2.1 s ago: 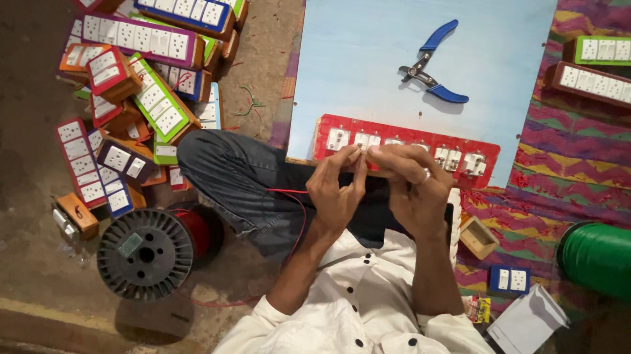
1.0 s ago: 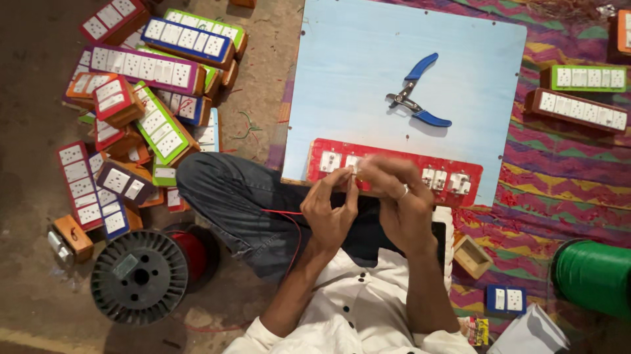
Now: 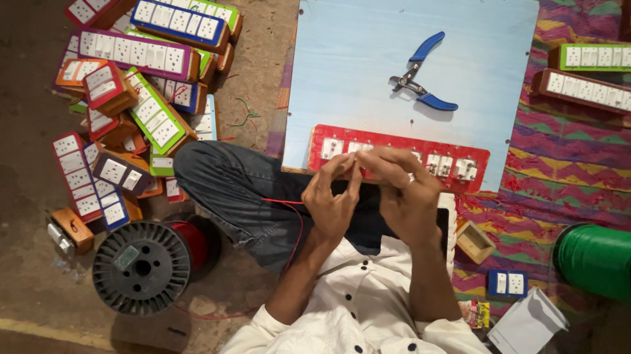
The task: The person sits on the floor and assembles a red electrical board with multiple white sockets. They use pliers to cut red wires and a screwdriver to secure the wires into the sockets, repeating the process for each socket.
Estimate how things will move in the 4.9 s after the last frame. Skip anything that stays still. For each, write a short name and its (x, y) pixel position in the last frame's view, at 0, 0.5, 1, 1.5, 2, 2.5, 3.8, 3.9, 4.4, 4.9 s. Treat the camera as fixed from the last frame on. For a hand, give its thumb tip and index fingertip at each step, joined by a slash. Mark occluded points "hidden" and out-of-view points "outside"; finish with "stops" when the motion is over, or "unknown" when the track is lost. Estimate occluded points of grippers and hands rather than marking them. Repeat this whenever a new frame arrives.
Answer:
blue-handled pliers: (415, 79) (415, 79) (415, 79) (415, 79) (415, 79) (415, 79) (415, 79) (415, 79) (464, 124) (330, 192)
yellow-handled screwdriver: hidden (367, 176) (402, 157) (391, 156) (398, 157) (394, 169) (377, 120) stops
long red wire: (299, 215) (302, 211) (299, 212) (299, 214) (300, 213) (298, 214) (260, 184) (256, 182) (264, 180) (304, 181)
left hand: (357, 164)/(345, 154) (364, 169)/(351, 142) (374, 158)/(367, 146) (372, 160)/(367, 146) (372, 162)/(366, 147) (368, 159)/(364, 146) (315, 157)/(321, 145) (311, 160)/(318, 147) (314, 164)/(319, 147) (317, 167)/(303, 153)
right hand: (370, 170)/(364, 157) (364, 174)/(375, 162) (389, 155)/(405, 141) (386, 173)/(379, 157) (382, 172)/(380, 157) (379, 169)/(394, 152) (381, 88)/(375, 65) (392, 93)/(398, 40) (457, 122)/(430, 121) (322, 200)/(317, 181)

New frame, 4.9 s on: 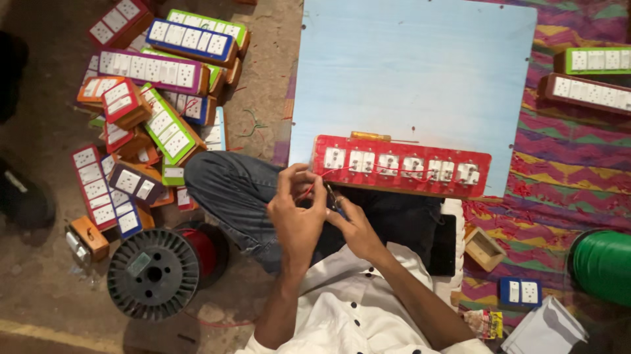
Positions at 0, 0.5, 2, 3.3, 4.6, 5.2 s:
blue-handled pliers: (333, 203) (352, 211) (371, 207) (383, 179) (420, 118) (417, 84)
yellow-handled screwdriver: (380, 137) (380, 137) (380, 137) (380, 137) (380, 137) (397, 139)
long red wire: (308, 193) (312, 238) (346, 188) (334, 221) (337, 229) (321, 233)
left hand: (319, 178)/(306, 165) (329, 194)/(312, 181) (353, 195)/(333, 201) (354, 153)/(341, 154) (344, 155)/(324, 161) (338, 164)/(314, 165)
right hand: (326, 212)/(321, 193) (339, 216)/(344, 192) (360, 211)/(361, 195) (379, 184)/(385, 145) (396, 129)/(425, 96) (379, 138)/(400, 117)

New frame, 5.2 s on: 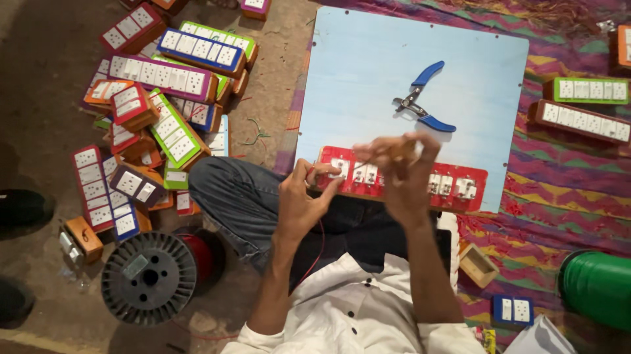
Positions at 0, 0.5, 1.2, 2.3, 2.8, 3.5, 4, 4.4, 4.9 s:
yellow-handled screwdriver: (396, 153) (398, 155) (400, 157) (355, 203) (368, 167) hidden hidden hidden hidden
left hand: (340, 176)/(317, 176) (331, 174)/(313, 179) (334, 173)/(312, 175) (324, 175)/(314, 176) (328, 178)/(321, 177) (327, 178)/(317, 181) (323, 182)/(327, 171) stops
right hand: (379, 153)/(399, 133) (337, 174)/(351, 159) (388, 167)/(392, 149) (340, 189)/(343, 179) (356, 173)/(362, 141) (352, 188)/(344, 182) (346, 195)/(338, 180) (343, 188)/(337, 174) (465, 193)/(464, 188)

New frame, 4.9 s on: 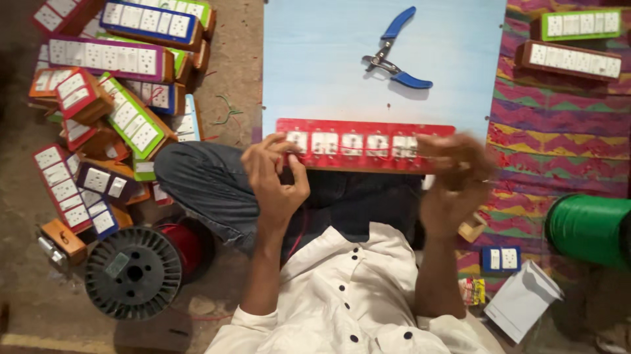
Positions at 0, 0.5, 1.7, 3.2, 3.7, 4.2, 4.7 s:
yellow-handled screwdriver: hidden (478, 160) (478, 162) (491, 162) (494, 164) (494, 162) (476, 164)
long red wire: (304, 221) (343, 199) (341, 191) (376, 153) (375, 153) (371, 152) (370, 152)
left hand: (289, 154)/(286, 160) (443, 161)/(434, 151) (424, 171)/(426, 162) (432, 167)/(448, 151) (438, 167)/(453, 144) (447, 165)/(449, 154) (449, 160)/(444, 147)
right hand: (445, 153)/(443, 147) (489, 164)/(495, 152) (493, 178)/(492, 164) (479, 162)/(503, 153) (491, 168)/(506, 162) (504, 173)/(499, 157) (474, 170)/(496, 165)

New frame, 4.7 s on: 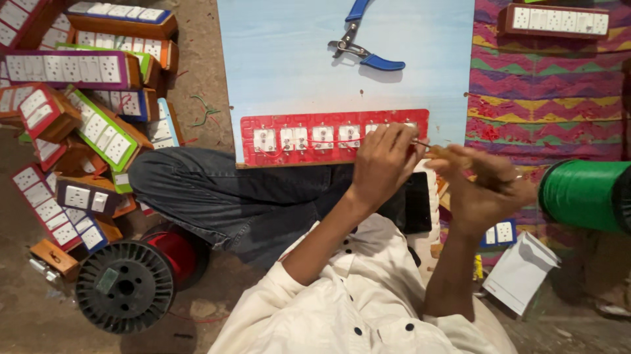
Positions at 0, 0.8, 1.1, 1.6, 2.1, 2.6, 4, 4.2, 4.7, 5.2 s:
blue-handled pliers: (356, 44) (418, 17) (454, 163) (366, 178) (381, 186) (408, 176) (371, 55) stops
yellow-handled screwdriver: (442, 152) (367, 109) (367, 109) (367, 109) (367, 109) (367, 109) (354, 107) (371, 109) (451, 154) (381, 148)
long red wire: (343, 146) (279, 269) (271, 228) (267, 205) (276, 220) (281, 218) (258, 204) (259, 208) stops
left hand: (424, 147)/(417, 135) (383, 177)/(379, 155) (338, 160)/(336, 150) (352, 159)/(343, 151) (362, 192)/(349, 184) (368, 159)/(360, 156) (360, 143)/(342, 140) (360, 149)/(343, 144) (359, 146)/(348, 139) (354, 149)/(349, 139)
right hand: (448, 156)/(469, 150) (400, 36)/outside (464, 161)/(433, 161) (356, 183)/(355, 174) (375, 187)/(385, 179) (395, 174)/(414, 160) (365, 102)/(362, 90) (368, 102)/(369, 99) (415, 144)/(456, 131) (364, 150)/(377, 138)

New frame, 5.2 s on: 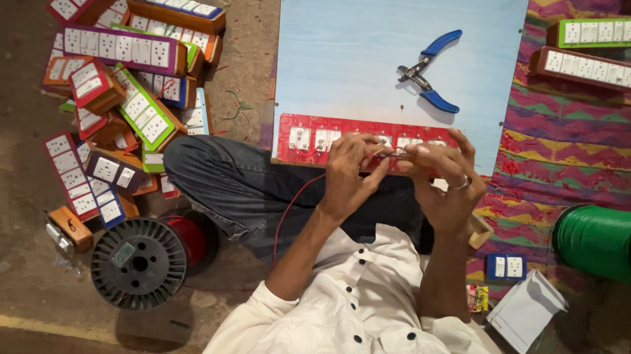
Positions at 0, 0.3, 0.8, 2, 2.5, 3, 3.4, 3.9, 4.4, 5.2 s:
yellow-handled screwdriver: (426, 157) (427, 161) (516, 172) (425, 178) (426, 175) (424, 174) (420, 173) (417, 171) (419, 172) (431, 161)
long red wire: (290, 205) (288, 201) (293, 201) (283, 199) (284, 204) (297, 205) (306, 214) (304, 216) (308, 212) (302, 205)
left hand: (387, 158)/(385, 148) (387, 157)/(383, 148) (405, 146)/(382, 149) (371, 166)/(373, 157) (366, 172)/(380, 151) (367, 165)/(383, 149) (375, 162)/(381, 149) (376, 168)/(381, 152) (378, 162)/(385, 146) (390, 159)/(390, 146)
right hand: (402, 159)/(417, 149) (418, 160)/(422, 143) (534, 188)/(523, 162) (397, 158)/(402, 150) (399, 156)/(405, 149) (398, 154)/(403, 150) (399, 153)/(403, 149) (400, 154)/(403, 150) (401, 155)/(405, 147) (439, 169)/(452, 159)

